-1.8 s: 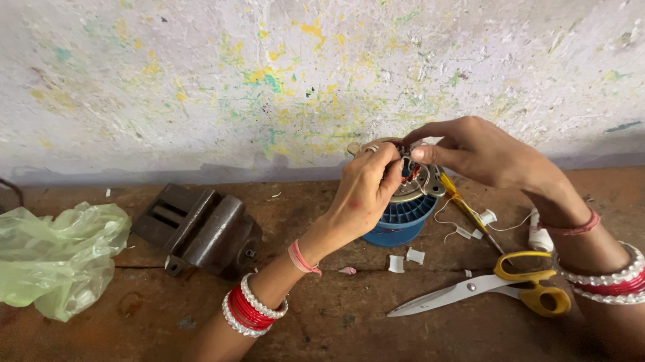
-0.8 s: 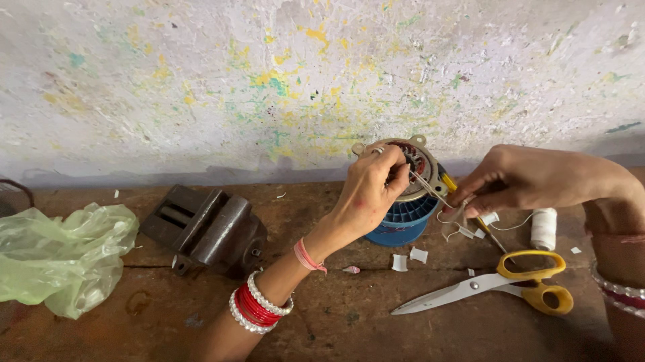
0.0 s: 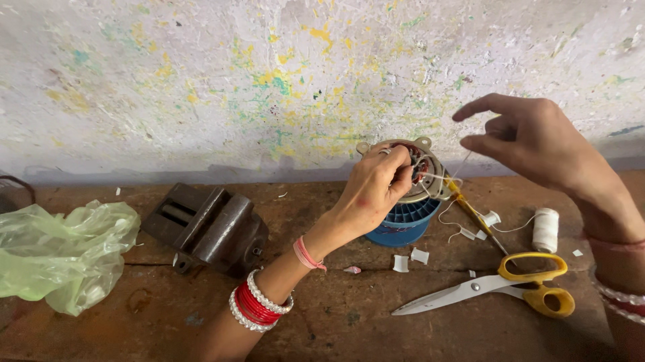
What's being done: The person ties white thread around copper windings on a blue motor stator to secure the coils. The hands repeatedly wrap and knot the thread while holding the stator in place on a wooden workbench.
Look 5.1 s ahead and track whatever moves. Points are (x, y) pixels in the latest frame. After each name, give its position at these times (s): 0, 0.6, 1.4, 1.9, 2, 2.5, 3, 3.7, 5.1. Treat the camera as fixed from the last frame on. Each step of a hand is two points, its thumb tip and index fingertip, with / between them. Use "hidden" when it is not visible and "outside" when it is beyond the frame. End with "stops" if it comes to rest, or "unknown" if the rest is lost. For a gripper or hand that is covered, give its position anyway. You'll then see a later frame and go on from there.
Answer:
length of white thread: (443, 177) (434, 172) (433, 178) (441, 193) (442, 188) (440, 176) (423, 175) (445, 168) (444, 174)
right hand: (473, 146)/(467, 123) (439, 212)/(417, 207) (451, 210)/(432, 201) (470, 229)/(487, 226) (498, 234)/(532, 221) (516, 123)/(501, 111) (428, 177)/(416, 154) (447, 139)/(440, 137) (478, 180)/(473, 175)

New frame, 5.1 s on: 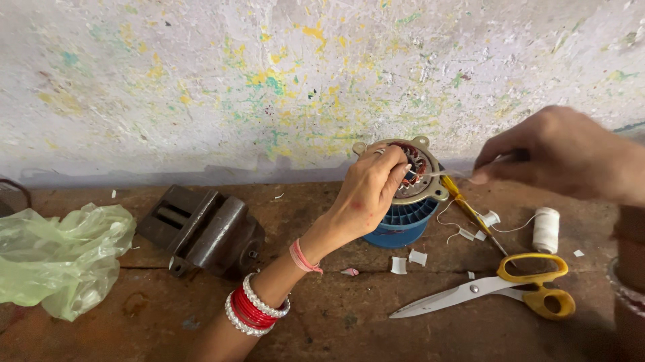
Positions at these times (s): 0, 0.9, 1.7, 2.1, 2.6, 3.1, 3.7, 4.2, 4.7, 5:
length of white thread: (441, 174) (426, 182) (433, 172) (408, 184) (429, 171) (428, 168) (430, 169) (428, 167) (428, 162) (432, 155)
left hand: (407, 166)/(401, 166) (408, 166)/(401, 169) (420, 194)/(412, 176) (432, 205)/(421, 160) (432, 211)/(408, 177) (405, 189)/(404, 182) (411, 185)/(405, 175) (428, 204)/(414, 178) (426, 214)/(409, 166) (430, 208)/(410, 175)
right hand: (476, 180)/(471, 174) (435, 187)/(434, 170) (437, 156)/(427, 167) (409, 183)/(399, 193) (433, 135)/(430, 152) (428, 136)/(424, 147) (425, 138)/(419, 149) (425, 131)/(424, 144) (423, 127)/(421, 142) (431, 122)/(426, 134)

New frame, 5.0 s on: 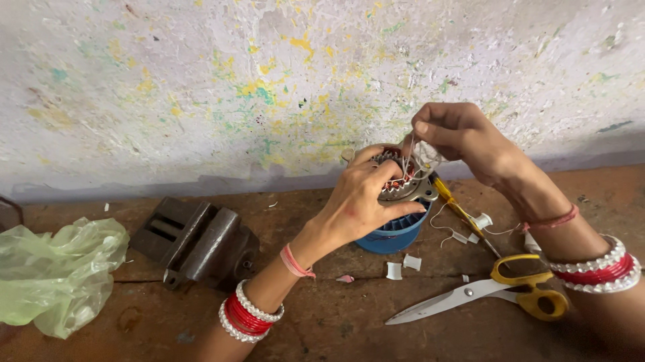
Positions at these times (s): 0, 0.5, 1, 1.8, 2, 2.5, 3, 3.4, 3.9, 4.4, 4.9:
length of white thread: (420, 159) (428, 171) (422, 163) (447, 182) (445, 182) (433, 203) (427, 196) (427, 195) (427, 214) (396, 172) (397, 174)
left hand: (420, 211)/(399, 179) (395, 195)/(377, 186) (391, 170)/(384, 171) (386, 163)/(383, 167) (387, 163)/(383, 167) (386, 163)/(381, 169) stops
right hand: (418, 127)/(414, 139) (421, 151)/(421, 161) (422, 151)/(424, 160) (466, 130)/(433, 105) (439, 146)/(431, 140) (428, 171)/(405, 157) (416, 168)/(416, 164) (418, 177)/(407, 165) (412, 194)/(416, 183) (405, 193)/(406, 187) (409, 204)/(393, 193)

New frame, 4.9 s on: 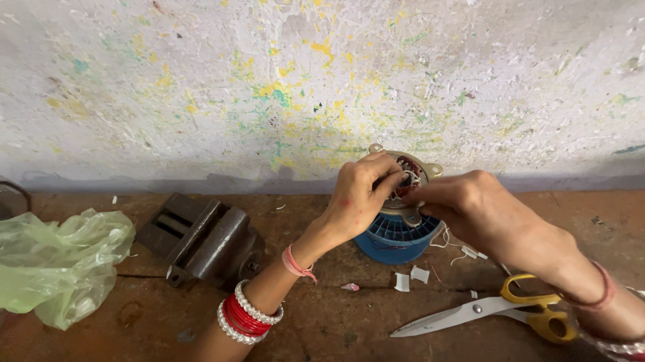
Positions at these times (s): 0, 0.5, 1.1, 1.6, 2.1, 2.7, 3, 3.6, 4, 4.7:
length of white thread: (413, 181) (412, 180) (412, 179) (412, 176) (411, 174) (431, 209) (430, 209) (430, 212) stops
right hand: (425, 213)/(409, 200) (420, 215)/(411, 204) (420, 207)/(410, 200) (419, 206)/(404, 196) (418, 206)/(410, 194) (434, 170)/(418, 169) (437, 169)/(421, 169) (407, 174)/(410, 171) (406, 180)/(419, 185) (411, 183)/(405, 171)

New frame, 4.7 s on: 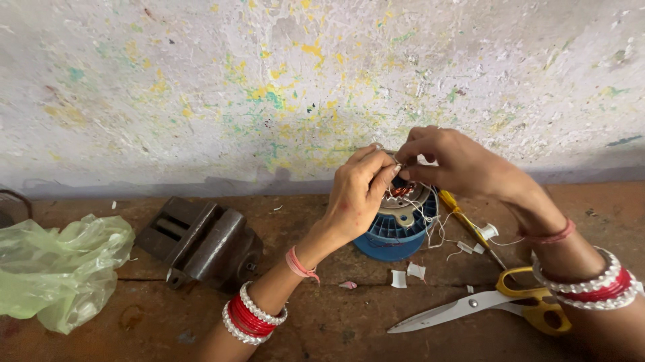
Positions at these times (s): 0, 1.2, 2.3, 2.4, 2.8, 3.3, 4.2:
length of white thread: (425, 211) (430, 219) (431, 191) (433, 189) (421, 192) (419, 203) (401, 164)
right hand: (404, 180)/(398, 169) (402, 205)/(402, 193) (446, 124)/(437, 109) (456, 122)/(448, 111) (430, 162)/(423, 158) (408, 182)/(405, 183) (403, 209)/(396, 183)

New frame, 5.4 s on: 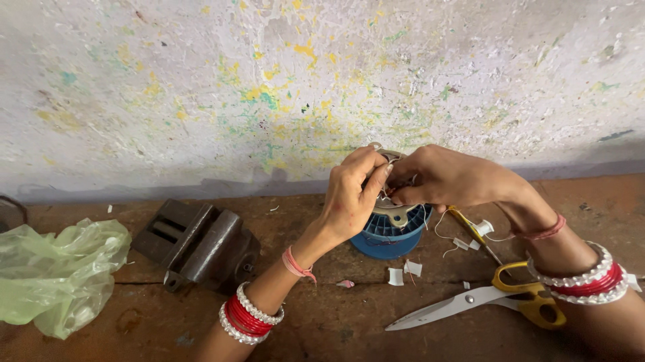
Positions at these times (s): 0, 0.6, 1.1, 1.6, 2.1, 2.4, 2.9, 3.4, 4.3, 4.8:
length of white thread: (389, 189) (389, 187) (399, 198) (405, 201) (406, 203) (405, 203) (405, 202) (396, 167) (427, 177) (420, 187)
right hand: (395, 201)/(391, 191) (391, 202)/(389, 192) (391, 185)/(395, 191) (398, 183)/(396, 186) (400, 185)/(403, 188) (399, 187)/(389, 179) (401, 186)/(391, 174) (404, 169)/(391, 149) (564, 44)/(563, 50) (412, 176)/(405, 163)

